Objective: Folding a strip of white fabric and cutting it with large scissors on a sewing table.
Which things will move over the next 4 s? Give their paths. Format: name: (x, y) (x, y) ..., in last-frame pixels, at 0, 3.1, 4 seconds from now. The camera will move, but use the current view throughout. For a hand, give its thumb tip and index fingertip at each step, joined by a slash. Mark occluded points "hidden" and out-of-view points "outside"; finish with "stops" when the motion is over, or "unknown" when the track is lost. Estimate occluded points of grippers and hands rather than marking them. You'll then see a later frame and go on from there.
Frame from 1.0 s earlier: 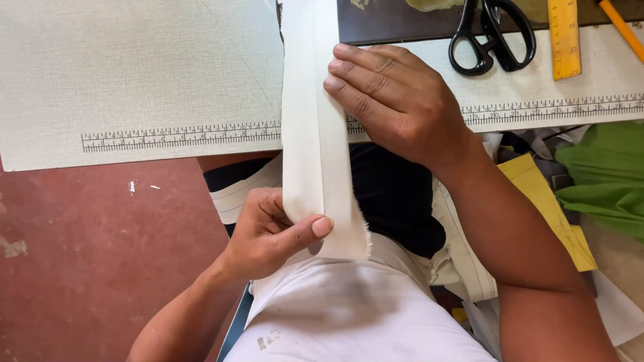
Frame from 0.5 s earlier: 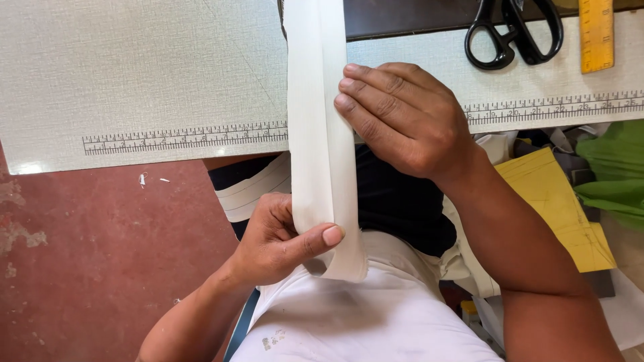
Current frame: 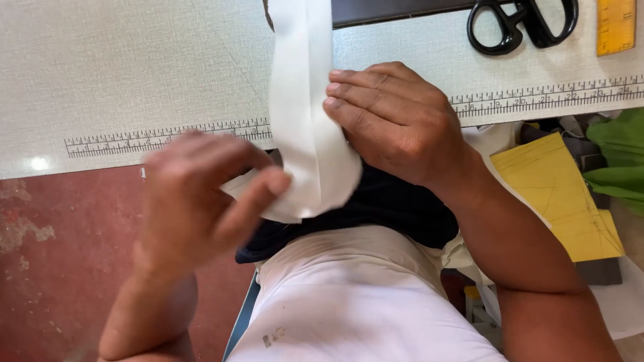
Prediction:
white fabric strip: (305, 109) (306, 40) (305, 63)
left hand: (294, 178)/(273, 178) outside (308, 129)/(284, 128)
right hand: (331, 108)/(327, 107) (320, 29)/(315, 28) (335, 108)/(324, 106)

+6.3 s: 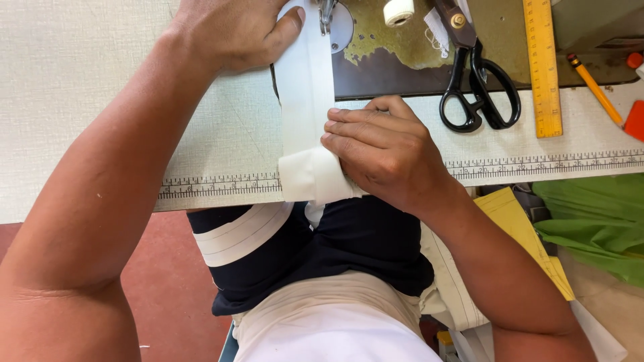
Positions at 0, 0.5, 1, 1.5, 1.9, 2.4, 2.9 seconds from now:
white fabric strip: (307, 101) (304, 84) (307, 103) (303, 124) (316, 161) (313, 182) (309, 184)
right hand: (332, 135)/(324, 142) (329, 97)/(319, 103) (320, 85)/(317, 86) (324, 160)/(317, 150) (337, 201)/(331, 199) (329, 201)/(326, 198) (331, 212)/(322, 204)

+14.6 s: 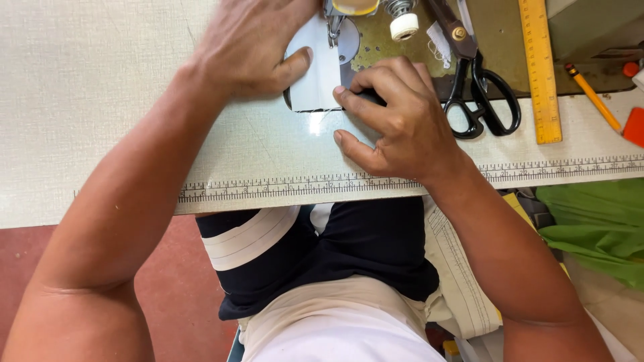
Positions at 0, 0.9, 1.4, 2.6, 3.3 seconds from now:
right hand: (337, 129)/(340, 95) (337, 88)/(341, 92) (337, 90)/(339, 92) (336, 142)/(339, 102) (344, 142)/(343, 98)

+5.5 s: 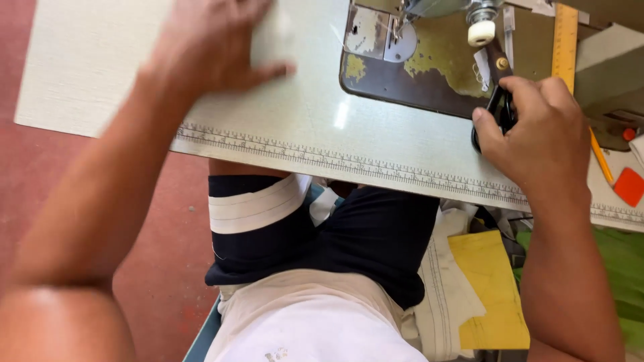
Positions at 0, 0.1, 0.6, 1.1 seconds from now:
white fabric strip: hidden (264, 31) (268, 65) (262, 71)
large black-handled scissors: (501, 85) (503, 90) (496, 157) (430, 176)
right hand: (483, 114)/(505, 83) (484, 127)/(508, 86) (503, 191)/(494, 149) (410, 223)/(433, 176)

